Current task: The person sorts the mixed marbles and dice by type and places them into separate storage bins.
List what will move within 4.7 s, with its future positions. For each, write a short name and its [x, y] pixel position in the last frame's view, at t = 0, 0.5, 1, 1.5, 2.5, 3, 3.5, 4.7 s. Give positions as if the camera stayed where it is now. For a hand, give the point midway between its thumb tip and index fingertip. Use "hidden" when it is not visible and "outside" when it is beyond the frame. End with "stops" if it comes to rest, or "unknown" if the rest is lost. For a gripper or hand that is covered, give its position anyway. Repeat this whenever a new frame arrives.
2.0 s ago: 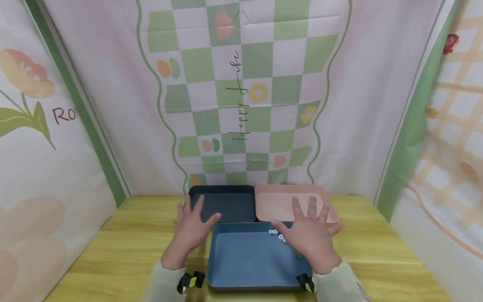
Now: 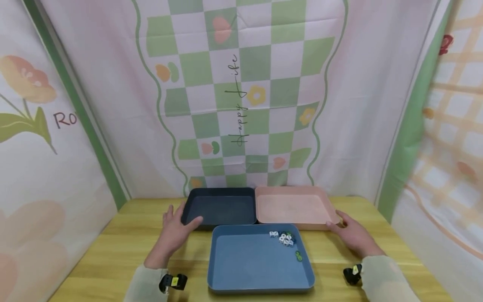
left hand: [202, 209] [204, 209] [218, 206] [240, 210] [269, 212] [282, 228] [286, 237] [278, 241]

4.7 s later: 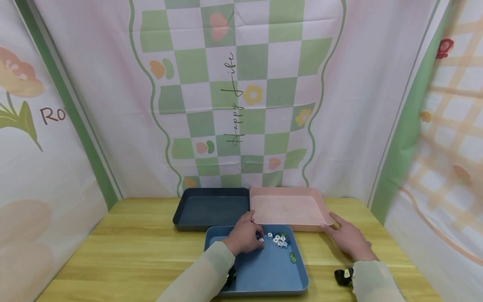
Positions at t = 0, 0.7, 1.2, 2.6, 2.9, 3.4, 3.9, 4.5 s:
small white die: [262, 240] [261, 242] [263, 240] [207, 194] [207, 199] [202, 217] stops
left hand: [272, 243] [272, 245] [273, 241] [219, 194] [219, 198] [220, 194] [222, 194] [250, 190]

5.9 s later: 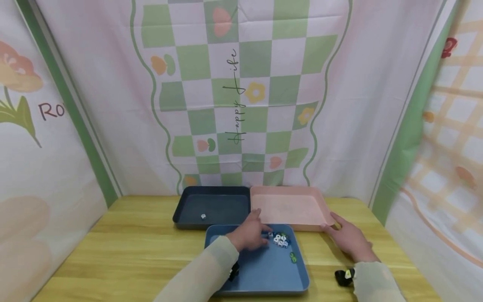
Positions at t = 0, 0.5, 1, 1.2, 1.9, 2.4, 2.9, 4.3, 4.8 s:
small white die: [270, 235] [266, 240] [262, 241] [262, 240] [264, 234] [238, 208] [206, 192] [202, 209] [202, 209]
left hand: [279, 239] [273, 242] [272, 243] [272, 242] [273, 237] [248, 211] [217, 193] [212, 199] [221, 199]

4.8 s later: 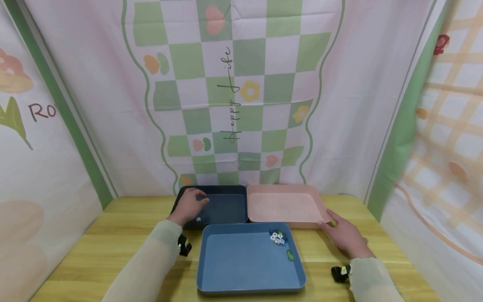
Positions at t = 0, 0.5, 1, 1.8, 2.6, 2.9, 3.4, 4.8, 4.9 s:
small white die: [272, 238] [272, 238] [272, 238] [272, 238] [263, 244] [262, 244] [263, 232] [207, 191] [207, 190]
left hand: [218, 198] [244, 201] [276, 224] [281, 242] [272, 245] [271, 245] [275, 234] [218, 190] [217, 189]

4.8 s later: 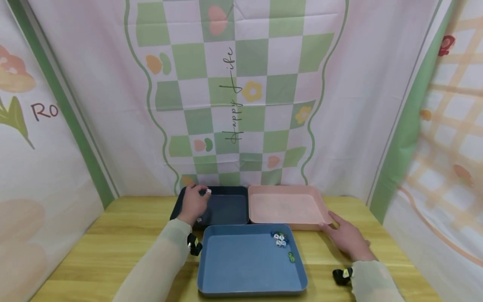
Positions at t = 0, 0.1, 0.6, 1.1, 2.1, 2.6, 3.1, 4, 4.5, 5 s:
small white die: [208, 191] [208, 191] [222, 199] stops
small white die: [278, 243] [278, 243] [278, 243] [278, 243] [278, 243] [278, 243] [275, 245] [269, 248] [271, 248] [267, 233]
left hand: [219, 191] [219, 190] [215, 187] [220, 186] [285, 219] [288, 243] [283, 247] [278, 249] [281, 250] [277, 234]

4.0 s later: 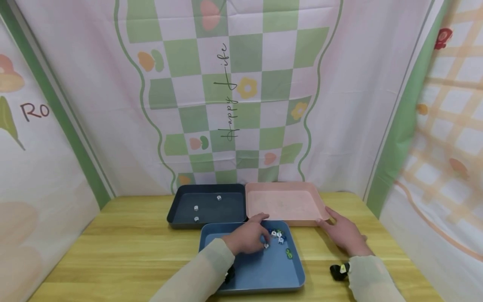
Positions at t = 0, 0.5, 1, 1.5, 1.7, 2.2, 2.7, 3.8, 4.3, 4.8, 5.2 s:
small white die: [266, 246] [268, 246] [264, 231] [230, 191] [222, 191] [211, 190] [218, 202] stops
left hand: [275, 246] [278, 248] [274, 231] [242, 190] [233, 189] [221, 189] [217, 188] [268, 204] [283, 236] [289, 246] [284, 247]

